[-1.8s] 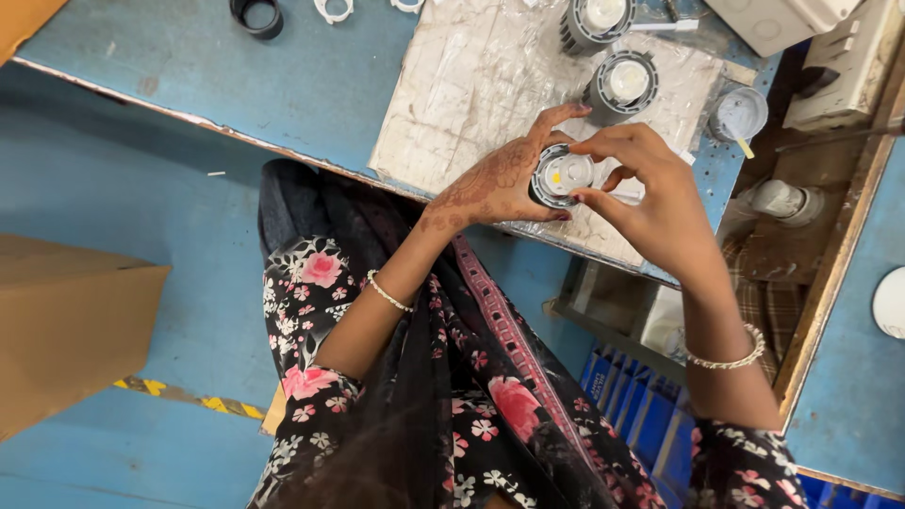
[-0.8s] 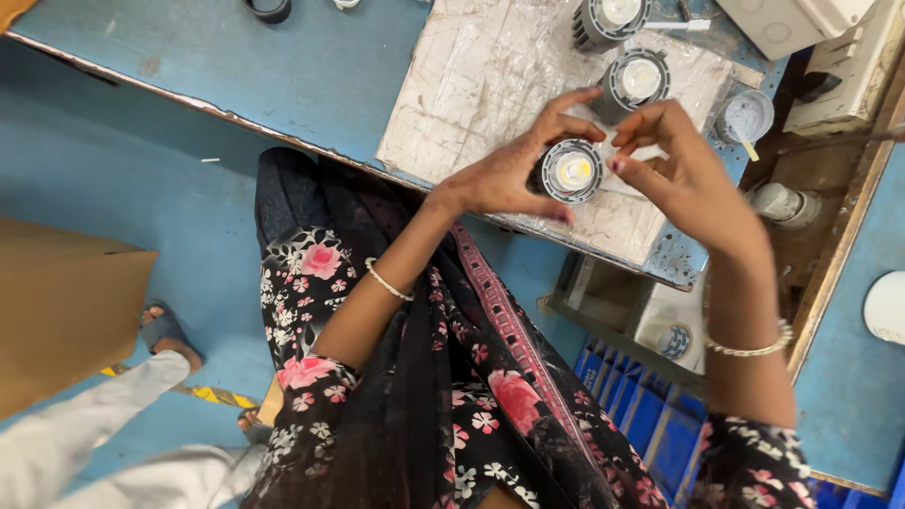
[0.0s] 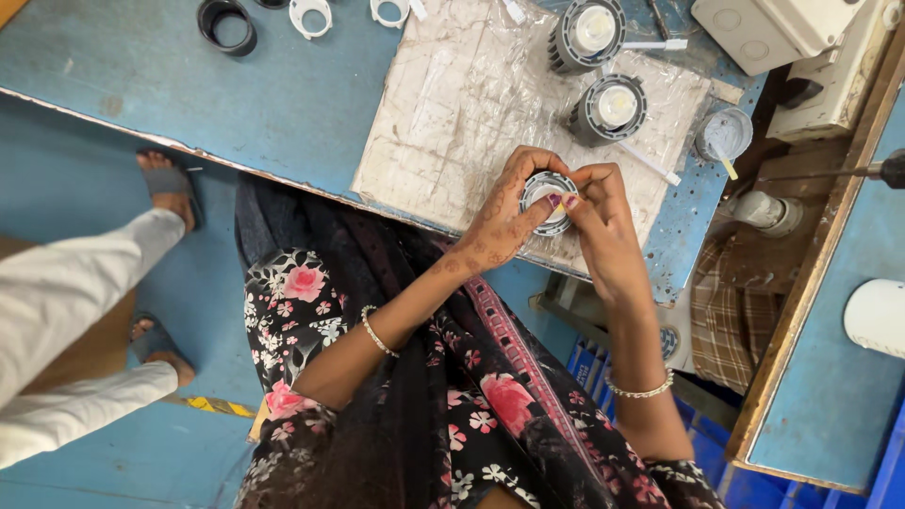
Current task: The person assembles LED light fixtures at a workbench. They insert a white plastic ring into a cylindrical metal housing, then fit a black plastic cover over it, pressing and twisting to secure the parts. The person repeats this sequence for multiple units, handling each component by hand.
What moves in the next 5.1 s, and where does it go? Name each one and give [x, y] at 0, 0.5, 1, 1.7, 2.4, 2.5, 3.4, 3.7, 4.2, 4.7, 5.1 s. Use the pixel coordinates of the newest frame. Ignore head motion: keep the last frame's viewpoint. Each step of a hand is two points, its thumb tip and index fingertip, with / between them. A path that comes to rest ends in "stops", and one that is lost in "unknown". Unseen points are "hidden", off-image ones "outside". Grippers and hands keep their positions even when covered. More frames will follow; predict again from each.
grey cylindrical LED housing: [549, 204] [545, 205] [539, 204] [524, 200] [530, 197] [532, 195] [527, 196] [527, 197] stops
round whitish plastic insert: [550, 204] [548, 204] [543, 206] [529, 199] [535, 194] [534, 204] [531, 204] stops
left hand: [556, 200]/[562, 170] [556, 203]/[559, 171] [542, 253]/[565, 164] [520, 226]/[544, 168] [531, 225]/[545, 161] [533, 226]/[543, 168] [532, 237]/[545, 170] [532, 241]/[544, 170] [531, 241]/[542, 170] [531, 243]/[540, 173] [524, 238]/[543, 168]
right hand: [565, 198]/[572, 178] [571, 203]/[571, 187] [570, 206]/[571, 189] [513, 218]/[545, 194] [521, 222]/[550, 190] [525, 223]/[549, 191] [520, 221]/[536, 184] [526, 220]/[542, 183] [523, 220]/[532, 184] stops

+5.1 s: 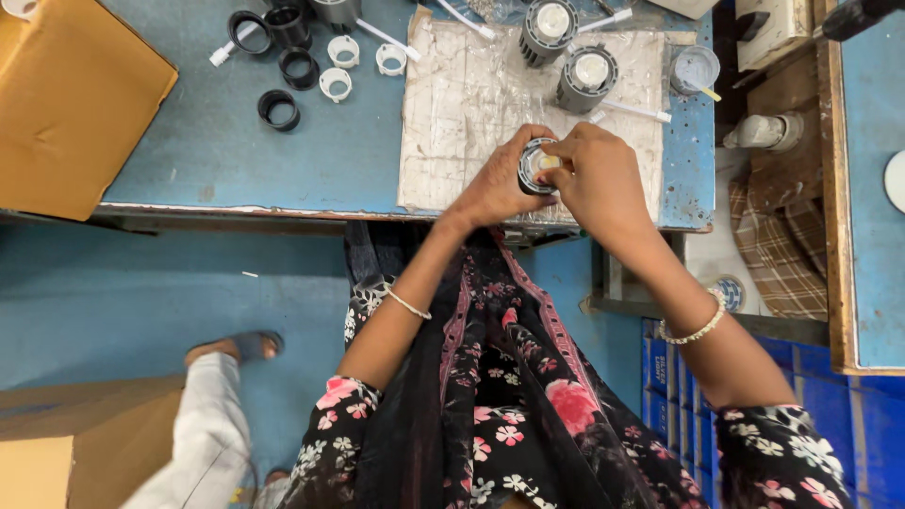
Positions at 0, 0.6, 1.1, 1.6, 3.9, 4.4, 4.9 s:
grey cylindrical LED housing: [539, 167] [536, 168] [537, 175] [536, 175] [529, 173] [487, 149] [487, 149]
round whitish plastic insert: [544, 165] [541, 167] [537, 175] [539, 174] [533, 167] [489, 143] [489, 143]
left hand: [553, 200]/[550, 135] [550, 158]/[558, 133] [541, 170]/[539, 133] [538, 173]/[535, 140] unknown
right hand: [546, 175]/[543, 150] [539, 182]/[558, 124] [555, 175]/[545, 158] [561, 171]/[546, 158] [535, 203]/[546, 149] [499, 164]/[516, 123] unknown

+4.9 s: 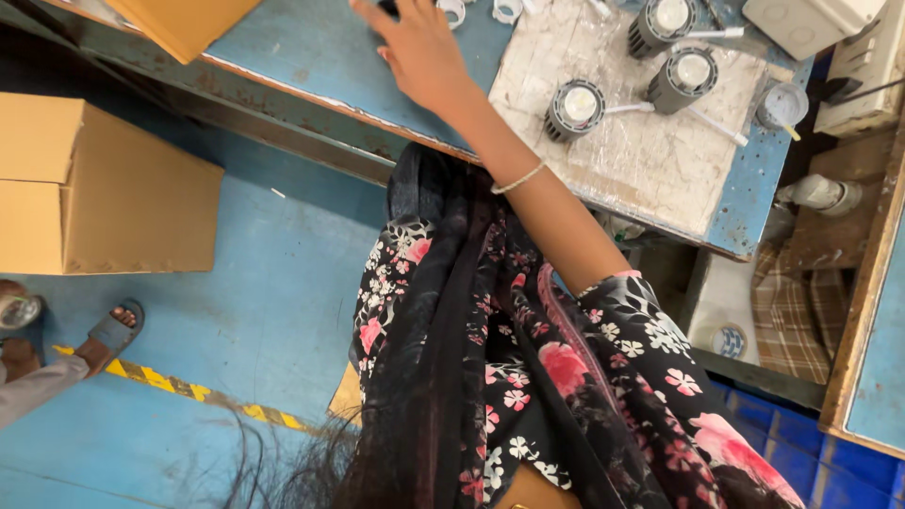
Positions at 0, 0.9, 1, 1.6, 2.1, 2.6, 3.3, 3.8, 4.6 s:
grey cylindrical LED housing: [574, 110] [574, 110] [574, 110] [578, 132] [578, 131] [580, 132] [578, 135] [577, 136] [586, 129]
round whitish plastic insert: [580, 103] [580, 103] [580, 103] [582, 131] [583, 128] [586, 130] hidden hidden hidden
black plastic ring cover: hidden [663, 157] [661, 155] [681, 160] [686, 159] [657, 141] [605, 132] [602, 134] [611, 114]
left hand: [140, 175]/[1, 112] [590, 146]/[543, 32] [584, 159]/[551, 65] [581, 157]/[595, 100] [587, 163]/[597, 100] [586, 165]/[596, 101] [584, 168]/[597, 106] [588, 168]/[596, 106] [591, 158]/[605, 104]

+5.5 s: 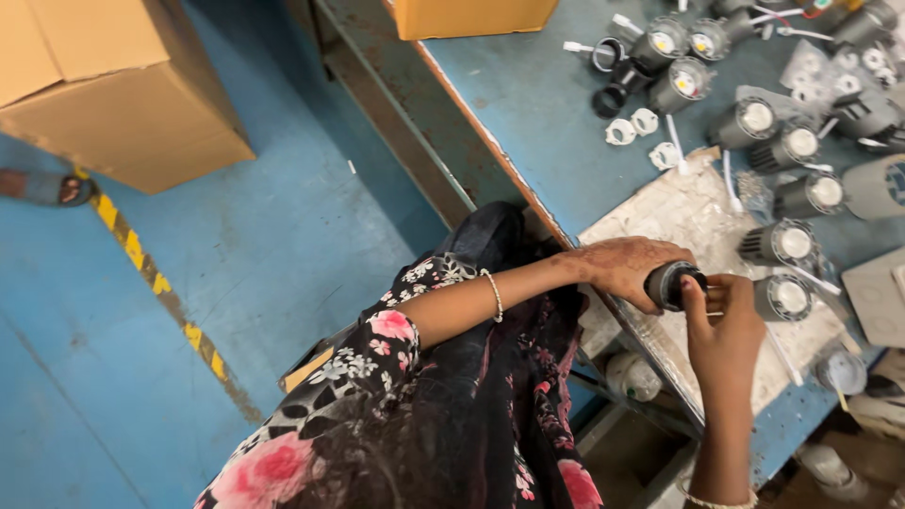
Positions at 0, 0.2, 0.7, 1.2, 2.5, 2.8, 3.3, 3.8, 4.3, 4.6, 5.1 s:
left hand: [654, 315]/[690, 278] [655, 315]/[688, 279] [641, 309]/[676, 261] [640, 308]/[672, 267] [651, 319]/[689, 274] [647, 319]/[684, 279] [648, 318]/[681, 275] [646, 321]/[683, 273] [648, 320]/[682, 276] [650, 322]/[683, 279] [661, 321]/[712, 261]
right hand: [687, 282]/[709, 283] [688, 282]/[709, 284] [664, 273]/[691, 279] [662, 283]/[688, 274] [661, 296]/[688, 275] [660, 296]/[685, 275] [658, 294]/[691, 279] [658, 298]/[679, 271] [660, 302]/[684, 273] [660, 297]/[685, 276] [667, 296]/[706, 313]

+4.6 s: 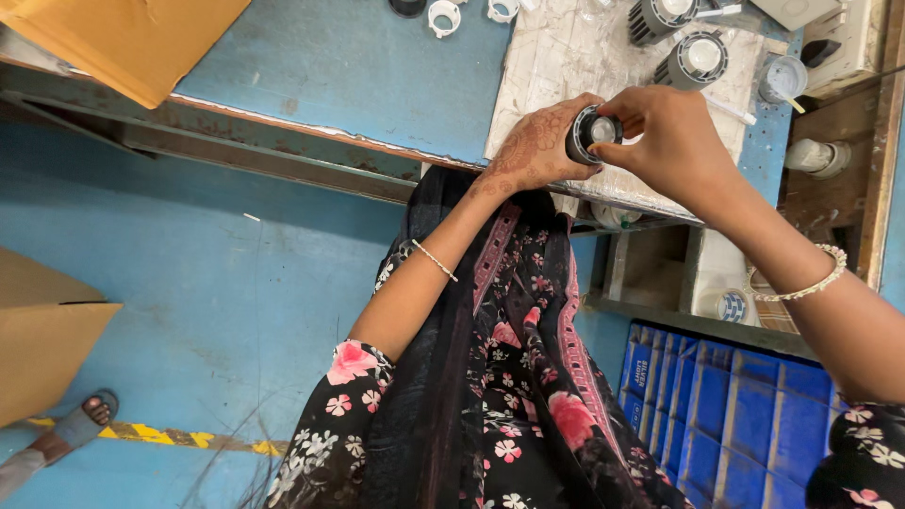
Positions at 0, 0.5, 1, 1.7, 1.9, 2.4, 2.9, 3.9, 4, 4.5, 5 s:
grey cylindrical LED housing: [585, 136] [598, 127] [597, 110] [594, 112] [593, 114] [591, 119] [591, 115] [595, 109] [593, 109] [589, 115] [589, 125]
black plastic ring cover: [600, 133] [610, 117] [617, 86] [616, 86] [613, 91] [616, 87] [616, 84] [613, 88] [611, 89] [609, 89] [602, 110]
left hand: [602, 173]/[603, 112] [610, 162]/[617, 73] [611, 148]/[622, 80] [611, 153]/[621, 82] [608, 152]/[619, 82] [614, 156]/[619, 79] [614, 157]/[616, 73] [611, 149]/[613, 85] [611, 149]/[612, 85] [607, 152]/[611, 73] [611, 153]/[612, 52]
right hand: [596, 150]/[604, 112] [600, 133]/[642, 122] [613, 100]/[637, 79] [604, 94]/[633, 79] [612, 106]/[641, 85] [611, 99]/[644, 83] [615, 96]/[647, 86] [613, 104]/[639, 81] [613, 105]/[635, 82] [604, 99]/[643, 93] [584, 119]/[635, 117]

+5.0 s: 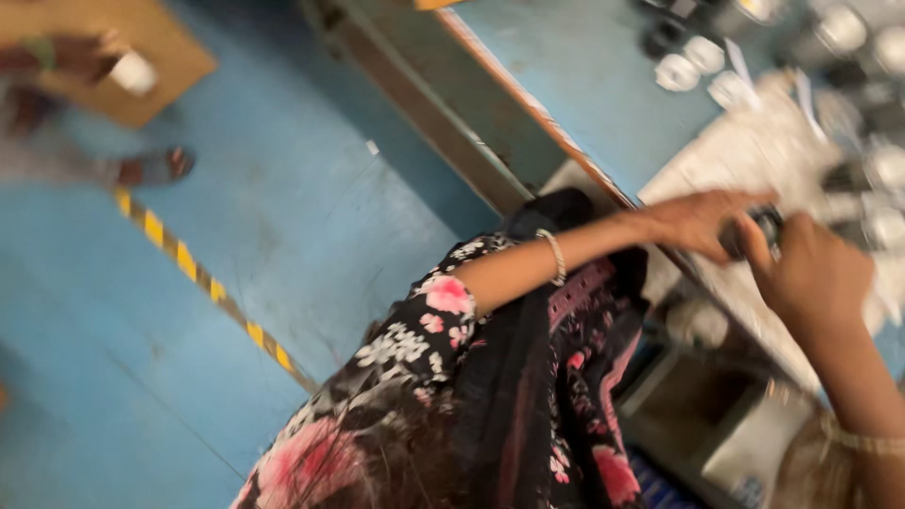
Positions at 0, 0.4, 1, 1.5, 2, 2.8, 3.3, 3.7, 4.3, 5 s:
grey cylindrical LED housing: [747, 235] [694, 281] [673, 317] [665, 311] [709, 232] [712, 242] stops
round whitish plastic insert: hidden [713, 285] [696, 329] [689, 324] [728, 236] [718, 244] [725, 247] [727, 248] [726, 249] [719, 249]
black plastic ring cover: [762, 230] [709, 285] [704, 330] [706, 329] [726, 237] [780, 250] [747, 253] [742, 249] [733, 248] [727, 248]
left hand: [753, 272]/[814, 184] [682, 324]/[729, 268] [660, 358]/[715, 286] [647, 350]/[705, 283] [704, 262]/[742, 222] [701, 274]/[750, 229] [701, 275]/[748, 232] [697, 277]/[747, 233] stops
right hand: [740, 229]/[790, 254] [686, 283]/[733, 290] [672, 344]/[731, 336] [677, 352]/[730, 315] [709, 240]/[748, 233] [758, 270]/[787, 228] [732, 272]/[756, 231] [730, 270]/[754, 230] [720, 269]/[748, 231] [713, 266]/[744, 234]

